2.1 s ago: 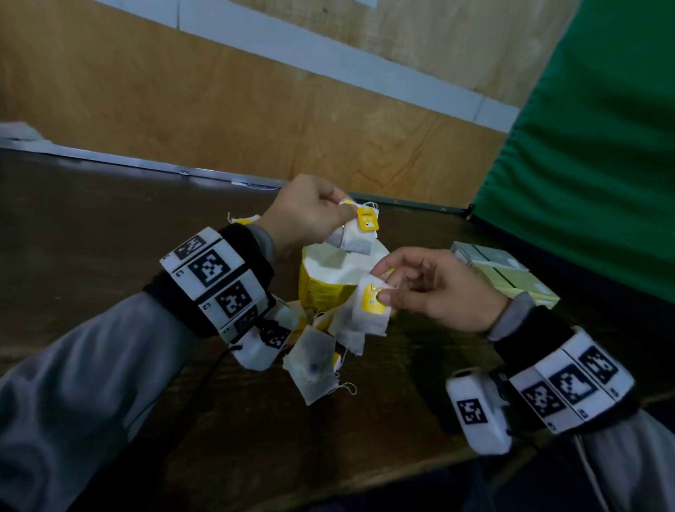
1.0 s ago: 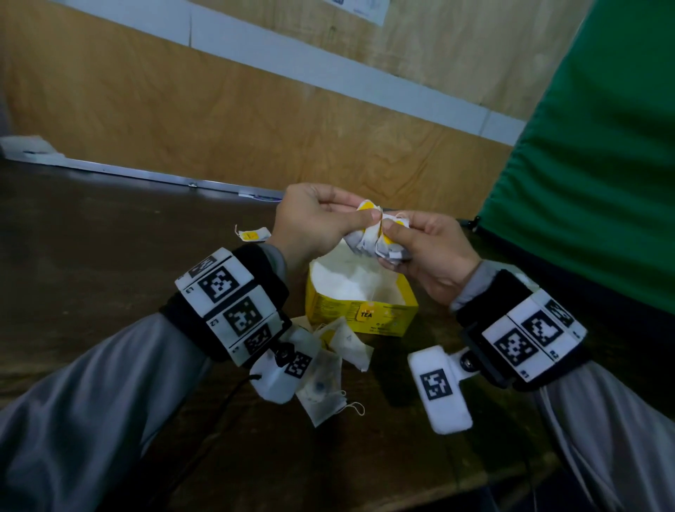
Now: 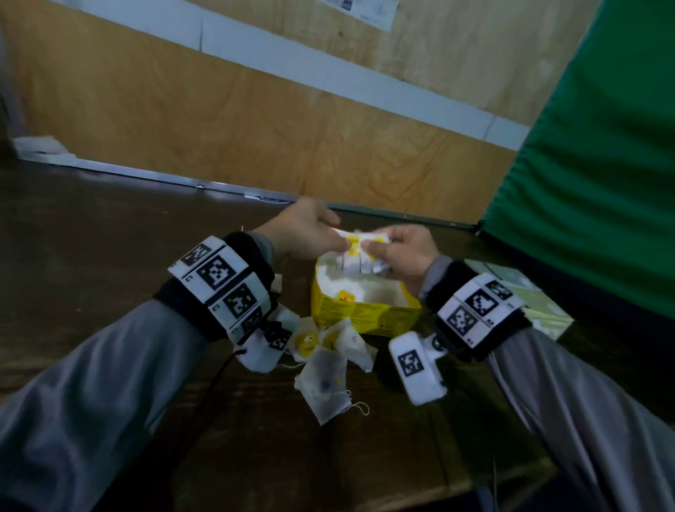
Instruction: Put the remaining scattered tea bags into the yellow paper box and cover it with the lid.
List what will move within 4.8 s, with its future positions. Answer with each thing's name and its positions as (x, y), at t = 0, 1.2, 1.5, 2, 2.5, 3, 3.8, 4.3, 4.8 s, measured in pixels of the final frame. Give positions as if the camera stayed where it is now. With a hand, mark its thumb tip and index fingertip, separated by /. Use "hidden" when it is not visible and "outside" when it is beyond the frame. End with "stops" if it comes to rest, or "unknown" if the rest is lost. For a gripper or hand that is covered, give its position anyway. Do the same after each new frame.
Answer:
tea bag with yellow tag: (355, 346) (366, 337) (387, 324) (401, 290) (385, 260) (369, 285) hidden hidden hidden
tea bag with yellow tag: (330, 339) (340, 337) (345, 342) (362, 299) (368, 250) hidden hidden hidden hidden
tea bag with yellow tag: (305, 340) (305, 340) (305, 340) (305, 340) (305, 340) (305, 340) hidden hidden (327, 332)
white tea bag: (323, 374) (323, 374) (323, 374) (323, 374) (323, 374) (323, 374) (324, 373) (381, 357) (418, 329)
left hand: (351, 240)/(339, 224) (339, 340)/(315, 324) (338, 348)/(322, 326) (357, 286)/(366, 287) (369, 250)/(368, 234) (361, 240)/(357, 228) unknown
right hand: (359, 245)/(367, 243) (370, 350)/(368, 340) (385, 332)/(395, 326) (393, 281)/(381, 286) (376, 251)/(383, 250) (364, 289)/(378, 270) (318, 407)/(306, 345) (373, 385)/(368, 348) (412, 338)/(410, 326)

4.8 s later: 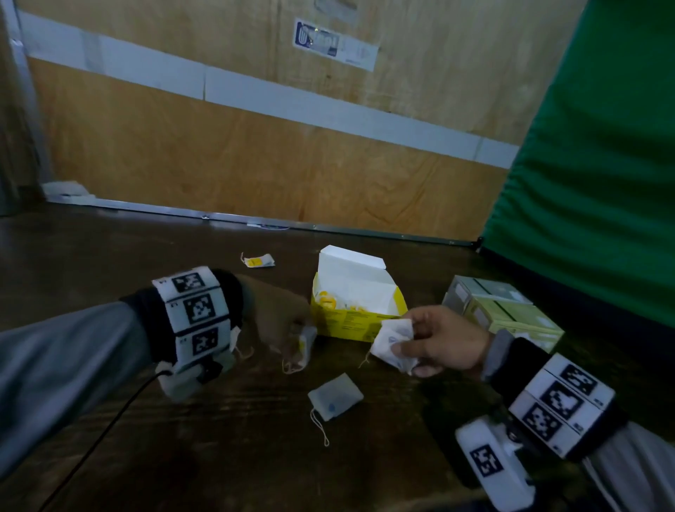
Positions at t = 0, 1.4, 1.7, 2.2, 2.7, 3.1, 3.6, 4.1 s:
tea bag with yellow tag: (303, 346) (410, 283) (382, 274) (356, 264) (354, 287) hidden hidden hidden
tea bag with blue spot: (335, 397) (335, 397) (335, 397) (335, 397) (335, 397) (335, 397) (338, 399) (363, 279)
white tea bag: (394, 343) (404, 305) (400, 299) (390, 289) hidden hidden hidden hidden
white tea bag: hidden (230, 338) (230, 338) (230, 338) (230, 338) (230, 338) (225, 331) (274, 260)
left hand: (294, 353)/(295, 348) (402, 277)/(403, 276) (377, 261)/(377, 265) (365, 252)/(360, 260) (361, 282)/(363, 284) (358, 273)/(346, 270) (209, 338)/(243, 322) (280, 263)/(278, 266)
right hand: (394, 353)/(393, 342) (409, 316)/(426, 292) (406, 308)/(414, 301) (391, 284)/(395, 275) (386, 327)/(384, 317) (378, 324)/(373, 308) (339, 410)/(330, 384) (354, 276)/(369, 274)

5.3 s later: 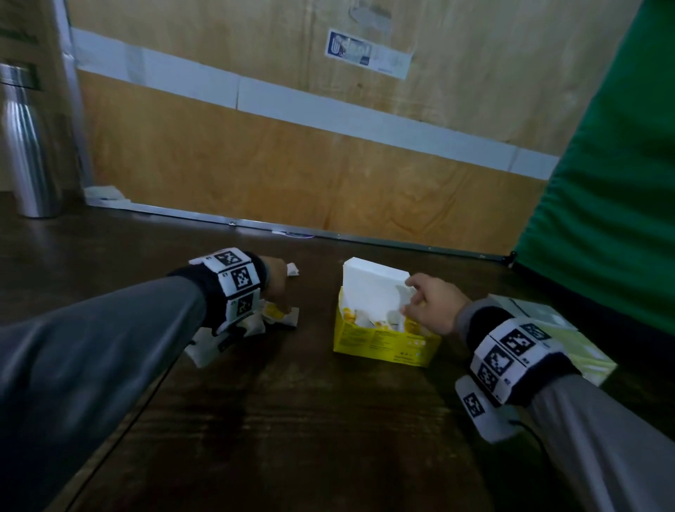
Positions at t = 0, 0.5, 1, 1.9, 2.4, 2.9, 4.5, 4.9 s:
tea bag with yellow tag: (281, 314) (331, 286) (364, 265) (394, 297) hidden hidden hidden hidden
tea bag with yellow tag: (251, 325) (251, 325) (251, 325) (251, 325) (251, 325) (251, 325) hidden (359, 273)
left hand: (290, 306)/(277, 291) (330, 282)/(328, 271) (365, 260)/(357, 261) (390, 289)/(388, 292) (296, 262)/(287, 265) (294, 280)/(285, 272) unknown
right hand: (400, 307)/(404, 284) (383, 295)/(381, 284) (389, 289)/(399, 289) (385, 308)/(400, 301) (383, 304)/(378, 297) (408, 323)/(400, 321) (420, 308)/(427, 306) (421, 327)/(431, 324)

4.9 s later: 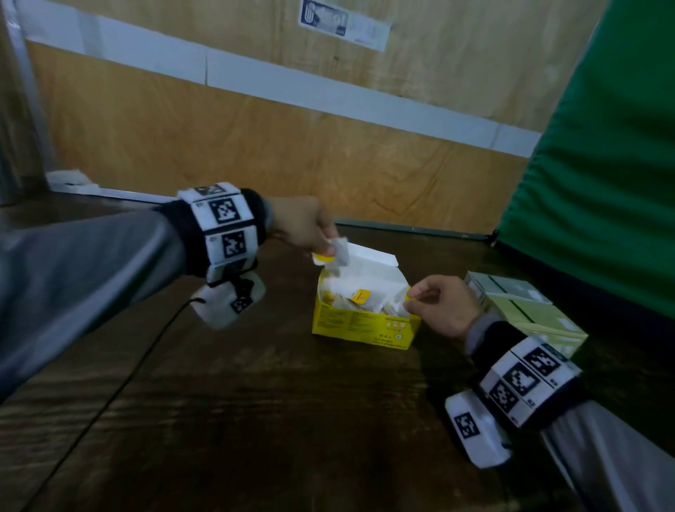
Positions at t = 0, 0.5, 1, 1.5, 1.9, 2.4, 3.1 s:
yellow paper tea box: (365, 306) (365, 306) (387, 316) (459, 403) (463, 422) (493, 414) (568, 391)
left hand: (332, 253)/(332, 249) (354, 242)/(349, 242) (376, 235)/(379, 251) (426, 338)/(420, 318) (424, 369)/(440, 330) (443, 407)/(463, 363) (545, 437)/(535, 350)
right hand: (399, 306)/(408, 302) (406, 279)/(416, 288) (443, 271)/(429, 276) (530, 427)/(520, 345) (528, 443)/(504, 405) (531, 445)/(506, 400) (591, 409)/(582, 371)

